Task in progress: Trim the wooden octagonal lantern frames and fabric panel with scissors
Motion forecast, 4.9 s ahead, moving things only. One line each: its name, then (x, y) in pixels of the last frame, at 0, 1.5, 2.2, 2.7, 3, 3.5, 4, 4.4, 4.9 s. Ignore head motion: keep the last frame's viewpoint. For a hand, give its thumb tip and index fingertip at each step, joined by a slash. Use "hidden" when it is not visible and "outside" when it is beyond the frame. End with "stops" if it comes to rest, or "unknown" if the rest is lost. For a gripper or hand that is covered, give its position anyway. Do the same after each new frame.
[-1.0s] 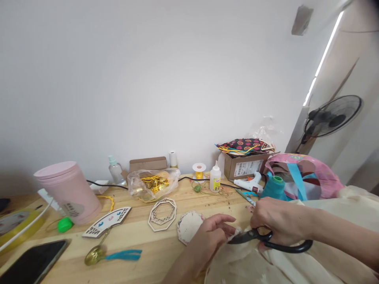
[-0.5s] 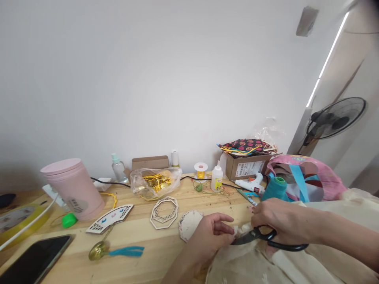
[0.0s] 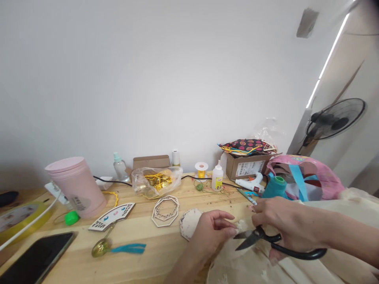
black scissors: (269, 239) (263, 249) (266, 235) (264, 236) (259, 227) (251, 220) (249, 223) (247, 230) (246, 234)
cream embroidered fabric: (299, 264) (298, 269) (302, 263) (300, 262) (299, 256) (295, 249) (296, 248) (296, 252) (296, 254)
left hand: (241, 230)/(234, 219) (248, 239)/(242, 224) (237, 241)/(235, 243) (231, 243)/(231, 241) (228, 237)/(224, 233) (223, 229)/(221, 224) (223, 228)/(220, 222) (227, 235)/(224, 227) (230, 240)/(227, 229)
right hand: (272, 259)/(264, 236) (263, 261)/(264, 246) (266, 245)/(262, 233) (266, 248)/(259, 233) (262, 241)/(255, 225) (256, 232)/(250, 218) (254, 239)/(245, 221) (250, 251)/(249, 232) (252, 262)/(252, 238)

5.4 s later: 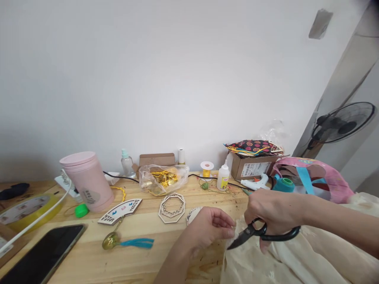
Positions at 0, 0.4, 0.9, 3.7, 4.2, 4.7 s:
black scissors: (257, 233) (266, 235) (271, 230) hidden hidden (286, 274)
cream embroidered fabric: (303, 254) (311, 259) outside stops
thin cream fabric strip: hidden (219, 245) (209, 255) (201, 269) (204, 266) (209, 263)
left hand: (239, 238)/(235, 228) (222, 217)/(222, 210) outside/(206, 271) (215, 254)/(210, 240) outside/(226, 264) (219, 271)/(216, 262)
right hand: (261, 249)/(262, 233) (264, 251)/(267, 240) (261, 237)/(263, 235) unknown

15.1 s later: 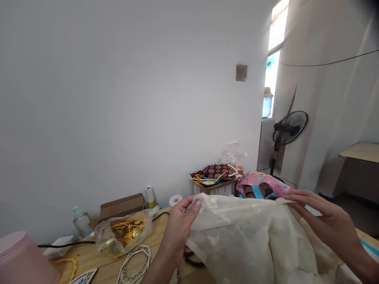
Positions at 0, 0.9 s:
left hand: (202, 200)/(204, 196) (224, 235)/(225, 246)
right hand: (293, 202)/(285, 200) (276, 205)/(265, 204)

